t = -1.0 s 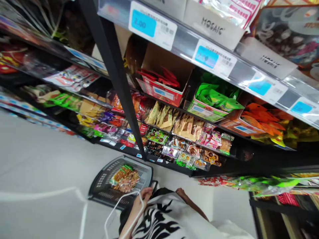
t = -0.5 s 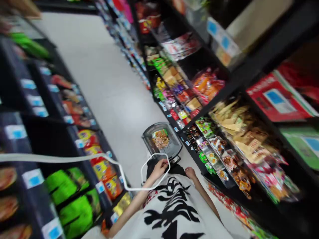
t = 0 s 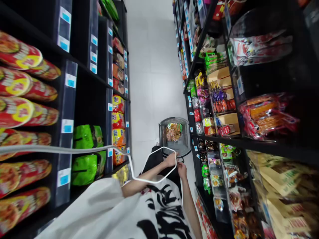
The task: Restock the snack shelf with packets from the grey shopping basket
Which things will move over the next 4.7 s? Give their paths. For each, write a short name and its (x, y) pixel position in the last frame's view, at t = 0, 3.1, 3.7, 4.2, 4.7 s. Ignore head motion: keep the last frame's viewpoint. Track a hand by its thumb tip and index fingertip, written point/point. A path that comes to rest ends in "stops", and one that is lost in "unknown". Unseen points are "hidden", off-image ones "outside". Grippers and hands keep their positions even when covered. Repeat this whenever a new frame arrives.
stack of green-edged snack packets: hidden (197, 165) (199, 225) outside outside
right hand: (178, 165)/(177, 164) (195, 174)/(197, 168) (198, 228)/(203, 213) outside unknown

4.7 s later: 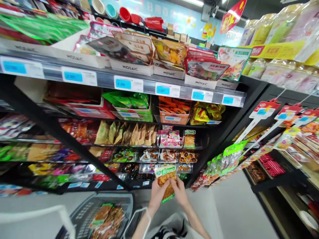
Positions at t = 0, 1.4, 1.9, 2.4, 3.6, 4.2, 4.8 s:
stack of green-edged snack packets: (166, 181) (197, 142) (191, 139) hidden (192, 137) (198, 138) (180, 144)
left hand: (169, 177)/(165, 175) (182, 165)/(184, 166) (179, 168)/(181, 170) (179, 170)/(181, 172) (178, 169)/(179, 171) (176, 159)/(177, 158) (176, 152)/(174, 150)

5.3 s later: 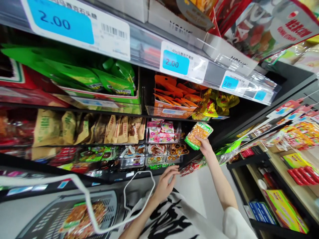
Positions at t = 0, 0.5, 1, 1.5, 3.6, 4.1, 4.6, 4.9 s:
stack of green-edged snack packets: (198, 135) (188, 130) (185, 131) (183, 132) hidden hidden hidden hidden
left hand: (175, 174)/(180, 173) (177, 181)/(180, 184) (174, 179)/(178, 181) (173, 177)/(176, 180) outside unknown
right hand: (194, 136)/(196, 133) (184, 129)/(187, 127) unknown

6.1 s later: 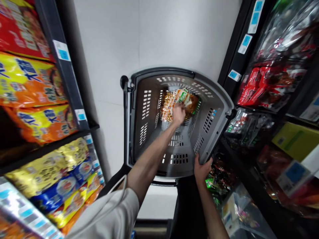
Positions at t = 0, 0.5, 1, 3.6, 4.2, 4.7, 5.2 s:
left hand: (184, 110)/(187, 108) (182, 118)/(186, 111) (178, 108)/(180, 106) unknown

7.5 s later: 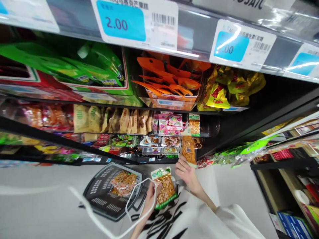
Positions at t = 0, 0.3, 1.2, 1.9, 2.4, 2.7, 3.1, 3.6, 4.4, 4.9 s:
green-edged orange snack packet: (188, 147) (192, 132) (193, 127) (191, 125) (191, 125) (191, 125) (191, 125) (191, 125) hidden hidden
green-edged orange snack packet: hidden hidden hidden (163, 166) (173, 154) (191, 156) (191, 155) (192, 156) (195, 125) (191, 126)
green-edged orange snack packet: hidden hidden hidden (152, 175) (158, 166) (166, 170) (165, 176) (165, 178) (162, 183) (163, 182)
right hand: (183, 156)/(184, 162) (197, 141)/(198, 146) (194, 128)/(199, 122) (168, 166)/(173, 169) (179, 156)/(181, 154) (186, 159)/(185, 158) (185, 160)/(185, 162) (180, 165)/(182, 168) (201, 126)/(202, 122) (195, 133)/(195, 131)

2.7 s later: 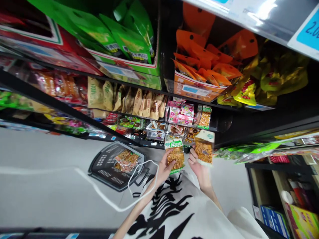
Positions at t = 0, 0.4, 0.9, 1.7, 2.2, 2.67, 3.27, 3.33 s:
green-edged orange snack packet: (204, 148) (204, 147) (205, 148) (207, 119) stops
green-edged orange snack packet: (175, 156) (174, 162) (174, 163) (170, 167) (171, 167) (180, 159) (182, 156) (182, 156)
left hand: (175, 160)/(173, 150) (174, 165)/(174, 156) (174, 165)/(174, 156) (170, 169)/(169, 159) (170, 168)/(168, 157) (179, 171)/(177, 155) (178, 170)/(175, 158) (178, 170)/(175, 158)
right hand: (198, 150)/(196, 149) (195, 151)/(196, 153) (191, 154)/(192, 157) (214, 120)/(215, 116) (208, 126)/(208, 124) (188, 152)/(187, 158) (191, 148)/(190, 155) (191, 148)/(189, 155)

